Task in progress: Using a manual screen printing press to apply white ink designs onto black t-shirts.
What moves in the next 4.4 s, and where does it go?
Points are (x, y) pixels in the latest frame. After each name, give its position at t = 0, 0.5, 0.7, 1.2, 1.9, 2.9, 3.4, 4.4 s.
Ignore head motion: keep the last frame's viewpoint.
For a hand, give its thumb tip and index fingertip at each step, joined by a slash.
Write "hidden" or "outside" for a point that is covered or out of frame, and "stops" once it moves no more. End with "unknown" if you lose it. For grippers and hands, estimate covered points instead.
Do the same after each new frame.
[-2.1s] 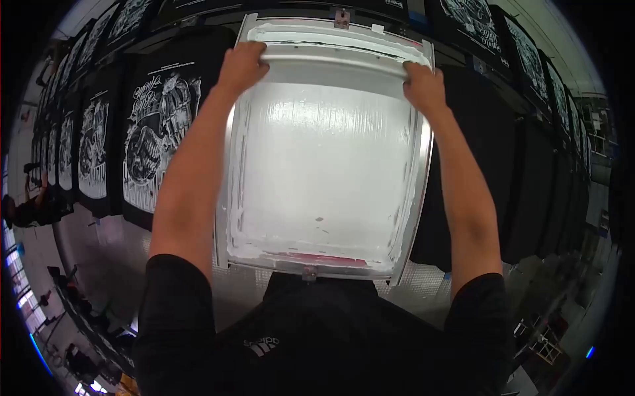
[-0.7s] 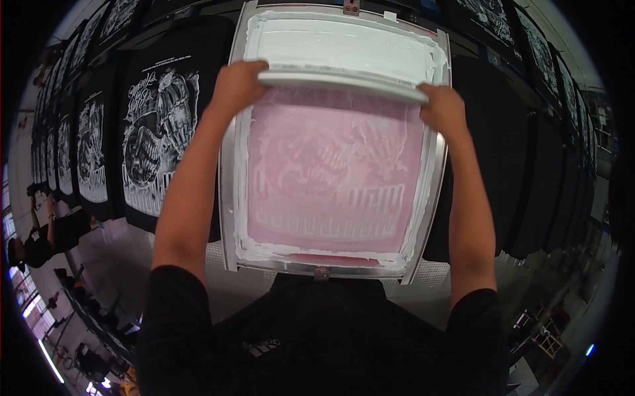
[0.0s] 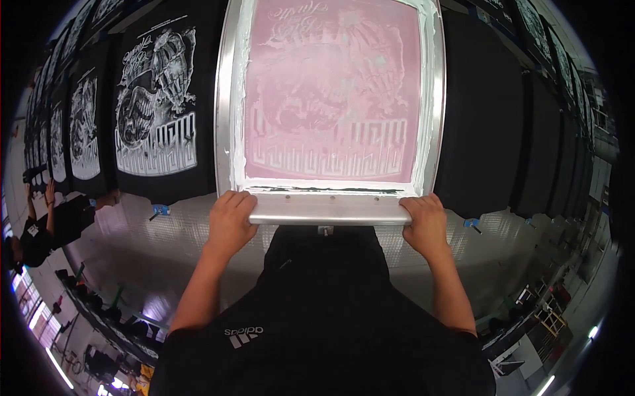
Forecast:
aluminium squeegee: (330, 211) (331, 108) (338, 16) outside (329, 23) (344, 5) (336, 25) (330, 146)
left hand: (251, 214)/(253, 200) (245, 113)/(251, 97) (267, 19)/(263, 4) (290, 107)/(287, 99) (328, 234)/(323, 240) (326, 168)/(308, 168) (260, 34)/(266, 18) (250, 153)/(255, 137)
right hand: (412, 219)/(405, 204) (417, 130)/(409, 110) (421, 42)/(411, 26) outside (385, 35)/(367, 23) (377, 12)/(368, 2) (410, 41)/(402, 31) (409, 167)/(404, 146)

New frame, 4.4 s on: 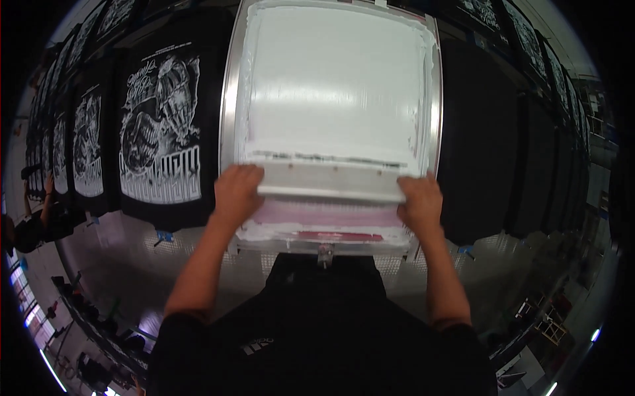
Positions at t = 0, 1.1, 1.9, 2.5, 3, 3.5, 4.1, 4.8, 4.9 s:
aluminium squeegee: (331, 183) (329, 241) (345, 10) outside (339, 108) (328, 251) (335, 191) (472, 213) (476, 209)
aluminium-framed printing screen: (333, 119) (333, 119) (333, 119) (331, 124) (333, 127) (327, 122) (328, 122) (463, 148) (466, 145)
left hand: (254, 188)/(260, 173) (257, 245)/(258, 233) (280, 19)/(274, 8) (326, 268)/(319, 278) (330, 262)/(326, 265) (323, 256)/(314, 246) (215, 191)/(215, 182) (403, 213)/(395, 200) (404, 208)/(396, 196)
right hand: (407, 202)/(402, 182) (405, 253)/(396, 236) (419, 35)/(408, 24) (388, 9)/(379, 1) (388, 124)/(373, 106) (363, 261)/(355, 249) (421, 213)/(422, 195) (517, 229)/(518, 219) (518, 226)/(519, 216)

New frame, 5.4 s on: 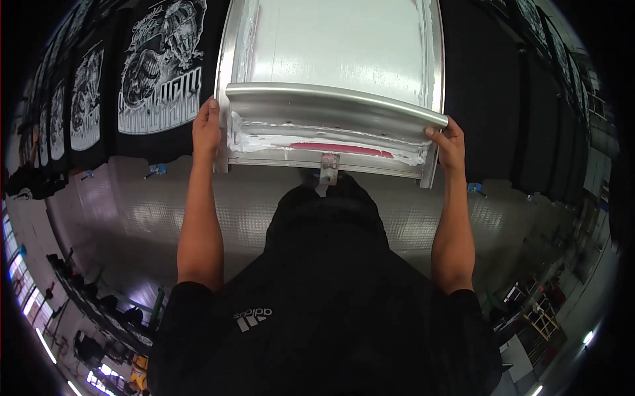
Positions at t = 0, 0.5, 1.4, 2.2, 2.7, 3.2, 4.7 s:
aluminium squeegee: (335, 106) (338, 107) outside (335, 158) (339, 54) outside outside
aluminium-framed printing screen: (334, 48) (338, 50) (334, 61) stops
left hand: (211, 103)/(216, 99) (220, 108)/(222, 103) outside (255, 163)/(257, 150) (258, 59)/(266, 42) outside outside
right hand: (428, 133)/(429, 118) (428, 135)/(429, 122) outside (417, 174)/(409, 157) (419, 80)/(411, 61) outside outside

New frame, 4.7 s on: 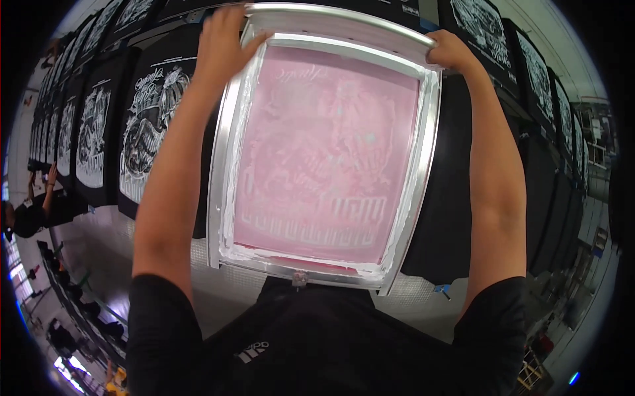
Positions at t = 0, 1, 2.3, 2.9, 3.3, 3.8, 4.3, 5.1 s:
aluminium squeegee: (343, 23) (315, 223) (340, 108) (304, 271) (320, 177) (348, 55) (307, 268) (354, 44)
left hand: (272, 48)/(260, 29) (304, 285)/(302, 290) (264, 110)/(272, 94) (236, 268)/(239, 261) (246, 171)/(251, 160) (277, 58)/(272, 46) (239, 264)/(242, 254) (287, 44)/(283, 30)
right hand: (431, 58)/(423, 44) (358, 237)/(347, 221) (409, 133)/(403, 122) (375, 292)/(369, 276) (398, 203)/(394, 187) (425, 91)/(415, 75) (378, 284)/(372, 269) (426, 75)/(418, 61)

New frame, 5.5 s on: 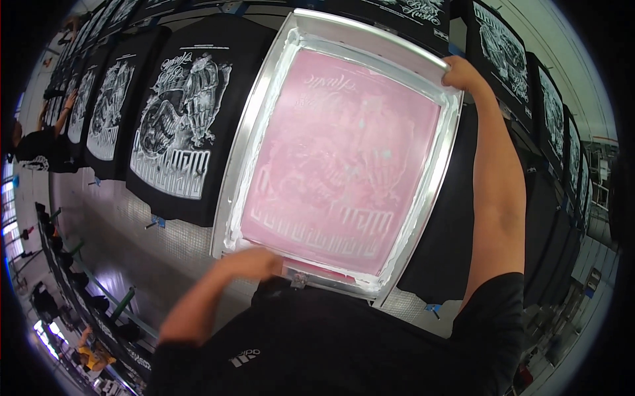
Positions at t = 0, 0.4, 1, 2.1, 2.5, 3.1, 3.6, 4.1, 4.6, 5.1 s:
aluminium squeegee: (374, 40) (372, 45) (303, 281) (383, 257) (436, 266) (435, 252) (436, 252) (445, 277) (478, 150) (439, 287)
aluminium-framed printing screen: (340, 163) (340, 165) (339, 164) (399, 184) (448, 207) (445, 202) (449, 205) stops
left hand: (286, 266)/(275, 264) (299, 294)/(291, 299) (302, 283)/(301, 280) (278, 228)/(280, 217) (365, 248)/(359, 236) (359, 230)/(355, 220) (367, 232)/(361, 222) (406, 270)/(410, 263) (436, 131)/(442, 121) (392, 282)/(402, 273)
right hand: (446, 80)/(440, 66) (414, 70)/(405, 55) (338, 297)/(331, 284) (442, 288)/(448, 278) (478, 286)/(482, 278) (476, 275)/(480, 266) (476, 276)/(480, 267) (476, 288)/(475, 281) (506, 174)/(506, 166) (474, 292)/(476, 284)

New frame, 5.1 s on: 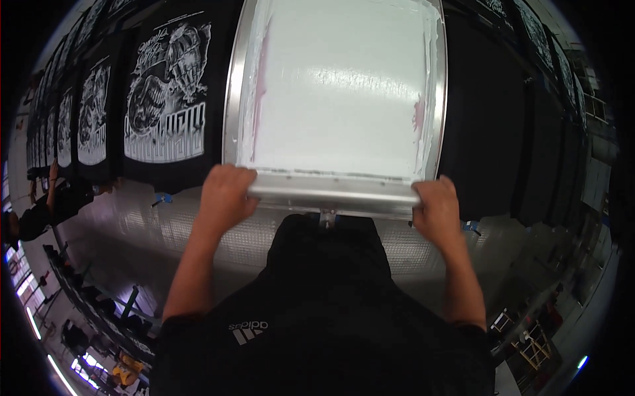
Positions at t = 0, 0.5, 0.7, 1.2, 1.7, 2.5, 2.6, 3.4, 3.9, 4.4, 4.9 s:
aluminium squeegee: (333, 192) (333, 196) (340, 101) outside (332, 199) outside outside outside (329, 208) (353, 20) (351, 5)
aluminium-framed printing screen: (338, 89) (338, 89) (338, 89) (338, 89) (338, 89) (338, 89) (338, 89) (343, 104) (339, 95) (340, 95) (340, 89)
left hand: (252, 191)/(253, 175) (257, 195)/(262, 182) (260, 108)/(267, 89) (284, 3)/outside (255, 203)/(260, 188) outside outside (328, 236)/(323, 245) (328, 226)/(326, 232) (321, 215)/(303, 215) (277, 9)/outside
right hand: (421, 201)/(416, 186) (408, 211)/(403, 194) (422, 124)/(416, 110) (426, 23)/(419, 15) (411, 217)/(404, 199) (423, 18)/(414, 7) (423, 5)/outside (390, 4)/outside (370, 218)/(359, 204) (392, 30)/(380, 20) (416, 24)/(409, 15)

